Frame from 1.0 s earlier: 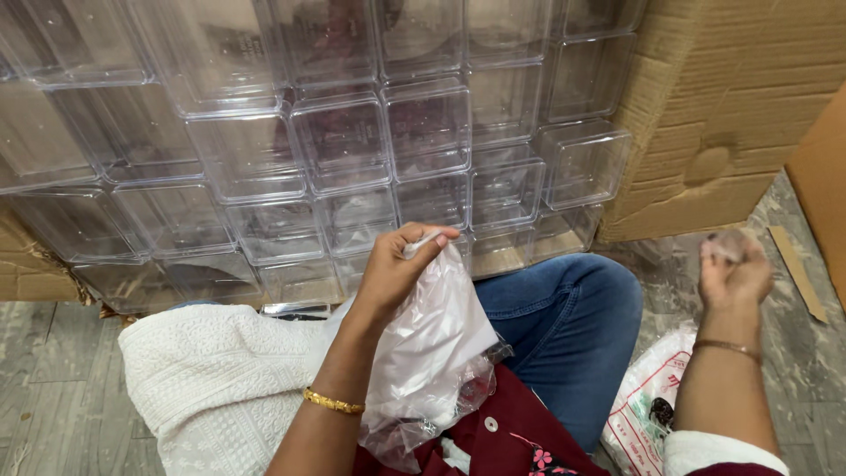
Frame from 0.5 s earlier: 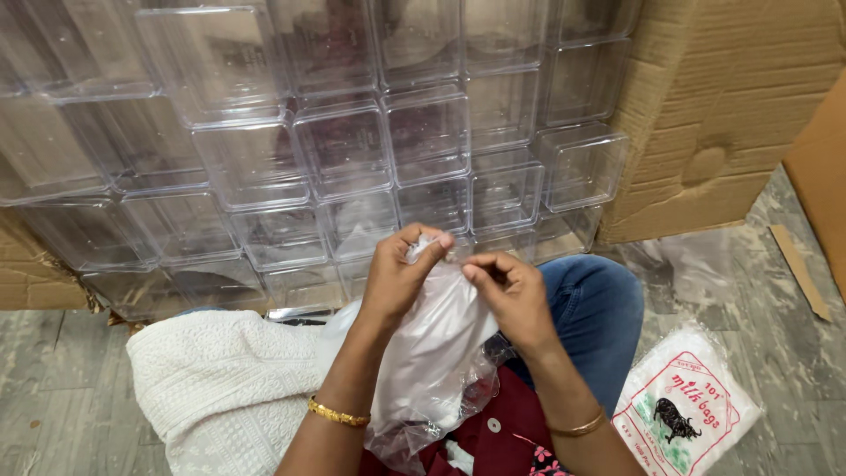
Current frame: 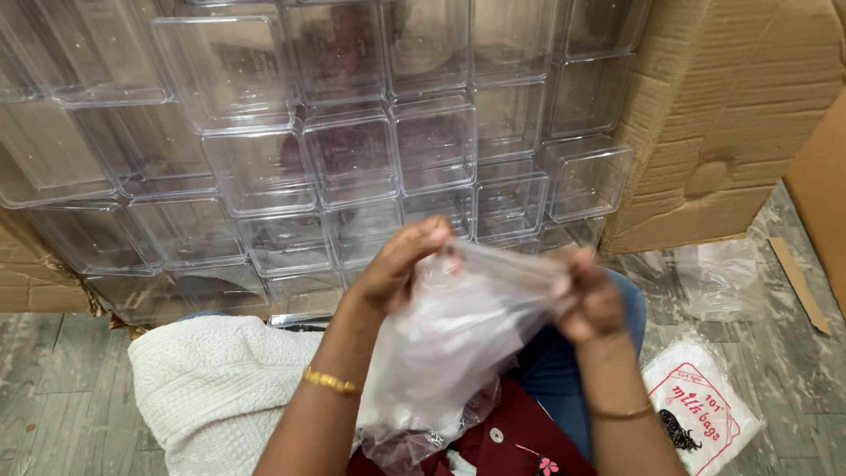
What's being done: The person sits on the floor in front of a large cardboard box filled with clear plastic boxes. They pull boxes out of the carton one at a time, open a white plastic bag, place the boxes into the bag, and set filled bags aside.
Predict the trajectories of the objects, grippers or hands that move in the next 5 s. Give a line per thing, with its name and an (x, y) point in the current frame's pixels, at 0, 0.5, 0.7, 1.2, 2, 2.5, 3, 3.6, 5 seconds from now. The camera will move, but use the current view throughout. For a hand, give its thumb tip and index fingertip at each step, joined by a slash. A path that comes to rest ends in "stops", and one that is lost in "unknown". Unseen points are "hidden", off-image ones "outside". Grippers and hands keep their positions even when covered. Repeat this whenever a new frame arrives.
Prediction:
bundle of white plastic bags: (430, 354) (434, 347) (433, 350) (437, 352) (438, 347) (555, 314) (442, 352) (432, 358) (437, 373)
thin clear plastic bag: (496, 297) (516, 257) (522, 283) (519, 319) (724, 259) hidden hidden hidden hidden
left hand: (448, 234)/(445, 252) (478, 203)/(483, 180) (480, 223)/(487, 217) (491, 226)/(489, 223) (455, 241)/(466, 242) (566, 436)/(629, 446) (532, 448)/(598, 467) (483, 255)/(505, 251) (472, 263)/(477, 245)
right hand: (591, 252)/(574, 272) (572, 223)/(561, 197) (571, 232)/(566, 219) (536, 276)/(506, 275) (725, 246)/(719, 237) (605, 246)/(605, 234) (655, 269)/(693, 246) (568, 245)/(544, 232) (558, 282)/(552, 256)

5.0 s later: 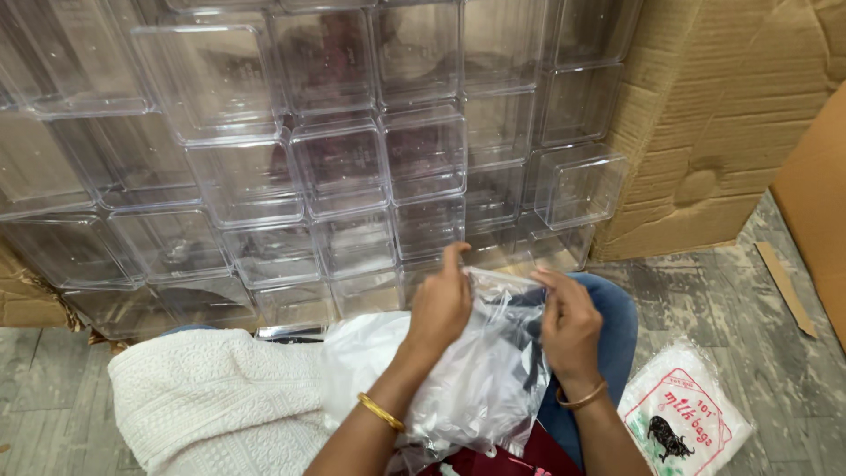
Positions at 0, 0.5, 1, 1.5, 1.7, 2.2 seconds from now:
bundle of white plastic bags: (430, 383) (417, 371) (434, 351) (435, 344) (443, 342) (434, 355)
thin clear plastic bag: (500, 344) (485, 278) (731, 264) (691, 270) stops
left hand: (464, 272)/(469, 253) (415, 220)/(412, 208) (454, 244)/(453, 223) (444, 227)/(445, 229) (455, 225)/(456, 230) (441, 230)/(447, 252)
right hand: (550, 290)/(544, 264) (489, 217)/(472, 214) (794, 292)/(762, 260) (768, 255)/(761, 242) (681, 244)/(670, 232) (492, 231)/(483, 240)

